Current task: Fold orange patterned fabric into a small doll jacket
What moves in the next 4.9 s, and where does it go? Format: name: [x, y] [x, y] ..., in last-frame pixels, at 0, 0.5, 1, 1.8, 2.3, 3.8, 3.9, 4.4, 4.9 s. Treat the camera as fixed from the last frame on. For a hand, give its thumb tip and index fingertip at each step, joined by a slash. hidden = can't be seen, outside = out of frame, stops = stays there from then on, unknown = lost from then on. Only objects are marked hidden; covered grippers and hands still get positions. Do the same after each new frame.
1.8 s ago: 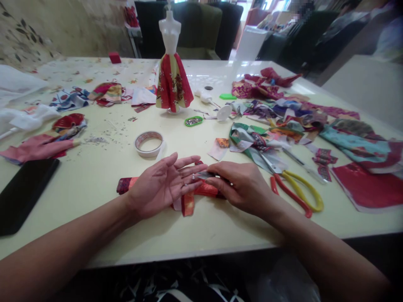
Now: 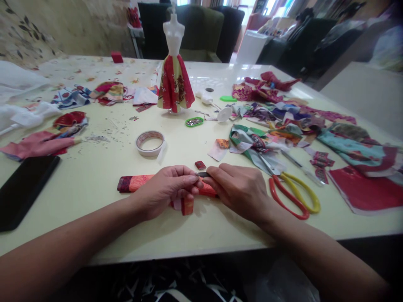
small metal thread snips: [205, 174] [204, 176] [204, 174] [206, 175] [209, 172] [236, 187] stops
left hand: [201, 176]/[196, 183] [200, 173]/[196, 180] [198, 174]/[196, 179] [196, 176]/[192, 182] [196, 177]/[193, 183] [205, 191]/[206, 198] [207, 191]/[206, 198] [210, 175]/[206, 180] [223, 184]/[230, 189]
right hand: [206, 179]/[208, 174] [205, 179]/[208, 174] [207, 178]/[210, 175] [205, 180]/[205, 175] [209, 176]/[207, 175] [238, 191]/[247, 192] [239, 191]/[247, 193] [247, 190]/[249, 195] [245, 190]/[247, 194]

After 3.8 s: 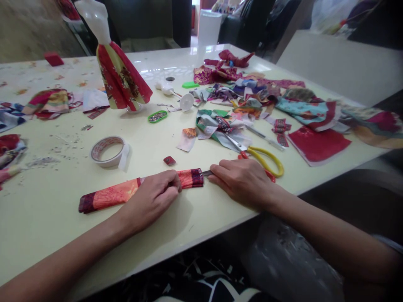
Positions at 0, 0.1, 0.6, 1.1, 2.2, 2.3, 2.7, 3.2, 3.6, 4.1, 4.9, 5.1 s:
small metal thread snips: [208, 174] [208, 174] [207, 174] [207, 174] [209, 181] [211, 181] [207, 184] [208, 183] [212, 190] [182, 192] stops
left hand: [174, 188]/[175, 195] [175, 188]/[175, 195] [171, 171]/[169, 178] [190, 176]/[198, 179] [187, 175]/[202, 175] [187, 175]/[202, 175] [184, 174]/[199, 175] [171, 180]/[183, 183] [163, 186]/[179, 186] [160, 184]/[174, 181] [173, 191]/[177, 193] [175, 191]/[175, 196]
right hand: [209, 177]/[219, 176] [209, 177]/[219, 177] [217, 174]/[220, 178] [216, 175]/[219, 178] [215, 183]/[222, 183] [215, 183]/[222, 182] [213, 184]/[220, 186] [212, 185]/[219, 185] [213, 195]/[218, 189] [186, 197]/[193, 194] [186, 196]/[189, 197] [184, 195]/[188, 199]

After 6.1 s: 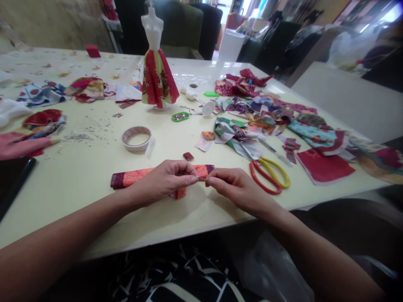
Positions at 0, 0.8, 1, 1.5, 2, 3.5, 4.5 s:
right hand: [206, 179]/[207, 190] [206, 179]/[201, 184] [206, 179]/[202, 184] [207, 177]/[202, 181] [207, 179]/[201, 179] [209, 180]/[205, 178] [208, 180]/[206, 177]

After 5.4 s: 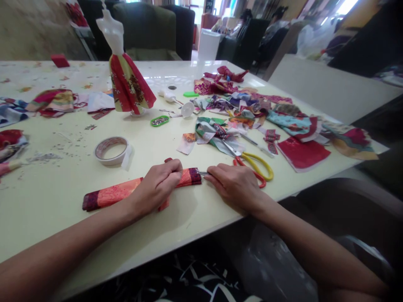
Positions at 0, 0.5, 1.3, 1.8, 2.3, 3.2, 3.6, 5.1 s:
left hand: [178, 173]/[174, 182] [186, 174]/[187, 180] [189, 179]/[192, 182] [188, 179]/[191, 182] [191, 179]/[190, 182] stops
right hand: [206, 176]/[211, 176] [206, 177]/[214, 178] [209, 177]/[216, 178] [213, 175]/[220, 175] [207, 178]/[215, 178] stops

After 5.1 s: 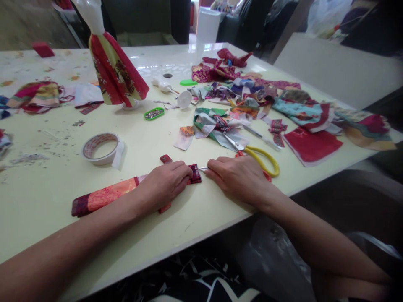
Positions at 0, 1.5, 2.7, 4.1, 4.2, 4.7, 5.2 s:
small metal thread snips: [204, 169] [204, 170] [204, 169] [202, 172] [201, 172] [200, 171] [215, 168]
right hand: [207, 172]/[215, 173] [205, 173]/[213, 173] [207, 169]/[210, 173] [215, 170]/[215, 175] [215, 170]/[215, 175] [210, 172]/[213, 175] [215, 172]/[223, 171]

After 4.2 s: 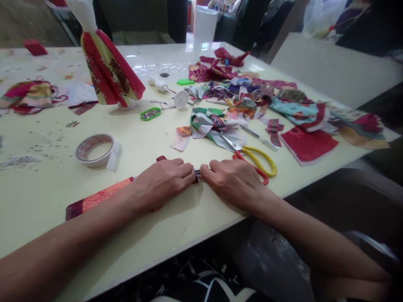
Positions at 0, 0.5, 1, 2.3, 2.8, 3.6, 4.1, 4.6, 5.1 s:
small metal thread snips: [198, 173] [198, 172] [212, 169] [208, 175] [200, 178] [199, 181] stops
left hand: [189, 177]/[188, 181] [184, 173]/[187, 175] [182, 176]/[187, 181] [190, 174]/[189, 182] [190, 171]/[176, 186] [192, 176]/[188, 185] [194, 178]/[190, 187] [194, 177]/[187, 190] [194, 177]/[187, 189]
right hand: [212, 171]/[213, 176] [207, 172]/[211, 176] [213, 172]/[221, 172] [206, 183]/[210, 176] [201, 185]/[206, 175] [201, 186]/[203, 181] [204, 186]/[203, 188] [203, 188]/[204, 183] [202, 188]/[200, 186]

